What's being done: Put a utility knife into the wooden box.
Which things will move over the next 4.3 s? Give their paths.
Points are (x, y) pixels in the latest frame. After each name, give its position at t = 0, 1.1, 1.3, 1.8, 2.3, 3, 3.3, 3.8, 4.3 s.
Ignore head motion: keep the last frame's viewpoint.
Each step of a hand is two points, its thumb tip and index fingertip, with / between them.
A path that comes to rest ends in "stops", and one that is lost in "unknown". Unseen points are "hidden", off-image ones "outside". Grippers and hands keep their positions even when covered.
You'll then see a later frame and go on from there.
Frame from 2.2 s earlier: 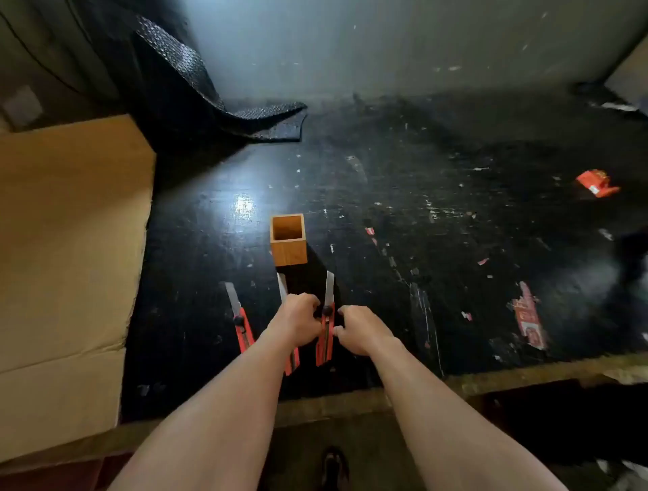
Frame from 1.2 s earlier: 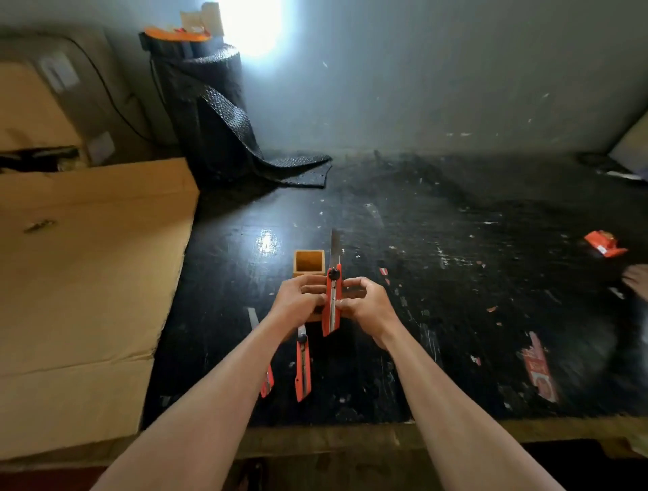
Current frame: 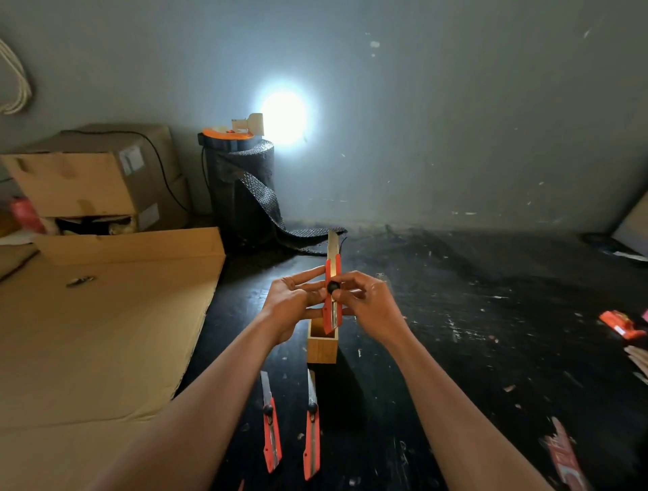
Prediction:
red utility knife: (332, 288) (333, 286) (332, 284) (331, 284) (331, 285) (329, 295) (328, 301) (328, 317) (329, 318)
left hand: (325, 296)/(331, 272) (325, 289)/(329, 268) (324, 288)/(327, 267) (325, 289)/(327, 267) (324, 290)/(325, 268) (318, 303)/(319, 287) (322, 327)/(307, 306) (318, 334)/(315, 311) (312, 345)/(301, 326)
right hand: (336, 290)/(331, 279) (331, 312)/(331, 295) (328, 309)/(334, 296) (332, 312)/(326, 294) (332, 316)/(327, 301) (331, 287)/(332, 283) (333, 294)/(333, 294) (333, 313)/(331, 312) (336, 326)/(340, 318)

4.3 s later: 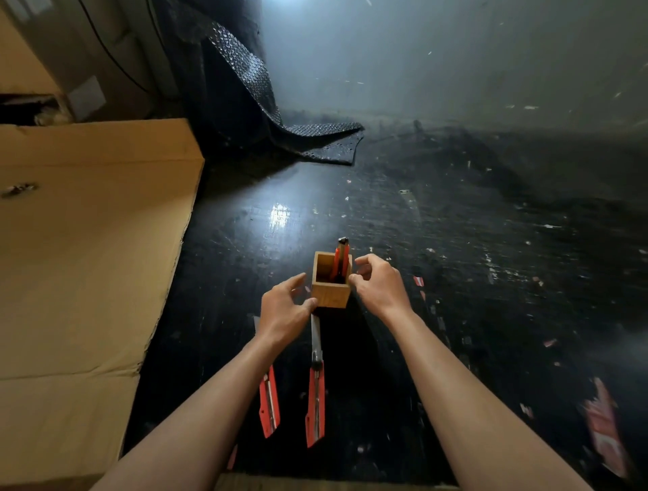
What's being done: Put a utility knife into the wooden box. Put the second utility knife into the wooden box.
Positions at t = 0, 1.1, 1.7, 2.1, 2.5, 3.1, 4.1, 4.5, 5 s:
red utility knife: (316, 386) (326, 371) (343, 289) (343, 283) (340, 294) (343, 290) (349, 284) (348, 282) (340, 278)
left hand: (318, 299)/(303, 272) (319, 379)/(324, 356) (333, 312)/(340, 271) (328, 306)/(336, 263) (325, 303)/(333, 260) (330, 297)/(334, 255) (334, 288)/(337, 246) (333, 288)/(336, 246) (326, 286)/(329, 245)
right hand: (350, 274)/(356, 262) (333, 381)/(330, 361) (355, 278)/(357, 244) (353, 264)/(348, 247) (347, 308)/(341, 296) (351, 338)/(338, 311) (344, 333)/(347, 309) (340, 327)/(355, 316) (340, 293)/(354, 266)

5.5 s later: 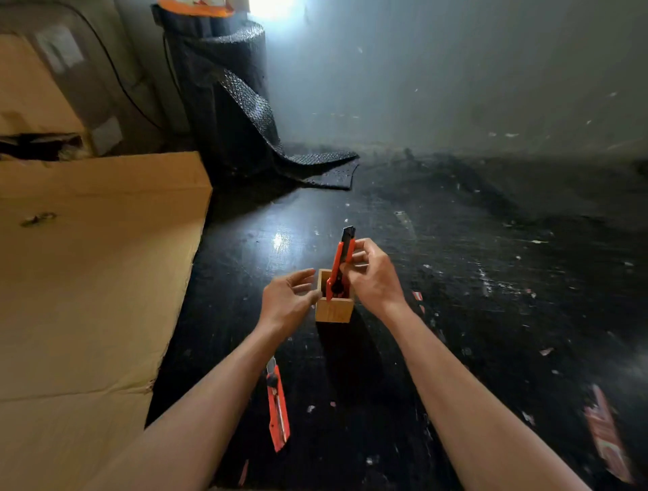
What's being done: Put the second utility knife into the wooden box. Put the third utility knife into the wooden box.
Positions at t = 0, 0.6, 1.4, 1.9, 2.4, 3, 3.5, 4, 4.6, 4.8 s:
red utility knife: (340, 263) (329, 275) stops
red utility knife: (275, 399) (275, 399) (275, 399) (274, 395) (288, 375) (343, 285) (355, 275) stops
left hand: (324, 293)/(313, 270) (327, 299)/(323, 273) (289, 351)/(283, 327) (271, 403)/(274, 388) (284, 396)/(284, 364) (332, 312)/(339, 271) (337, 301)/(354, 253) (344, 296)/(351, 253) (345, 291)/(351, 249) (346, 289)/(352, 247)
right hand: (344, 263)/(345, 255) (333, 267)/(331, 266) (311, 333)/(311, 322) (282, 409)/(280, 406) (297, 395)/(294, 374) (354, 295)/(355, 269) (358, 296)/(352, 284) (353, 321)/(357, 305) (359, 323)/(351, 295) (353, 317)/(362, 300)

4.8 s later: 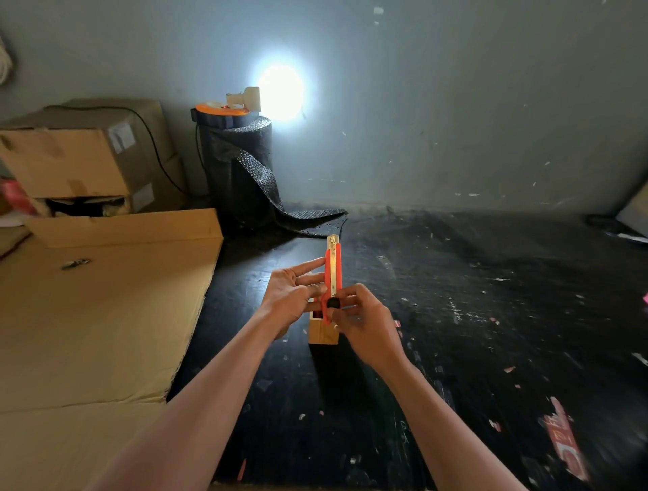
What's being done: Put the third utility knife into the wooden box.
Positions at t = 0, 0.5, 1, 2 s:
red utility knife: (332, 280) (333, 278) (332, 287) (331, 296)
left hand: (324, 290)/(329, 262) (326, 289)/(329, 261) (324, 301)/(327, 276) (318, 315)/(314, 295)

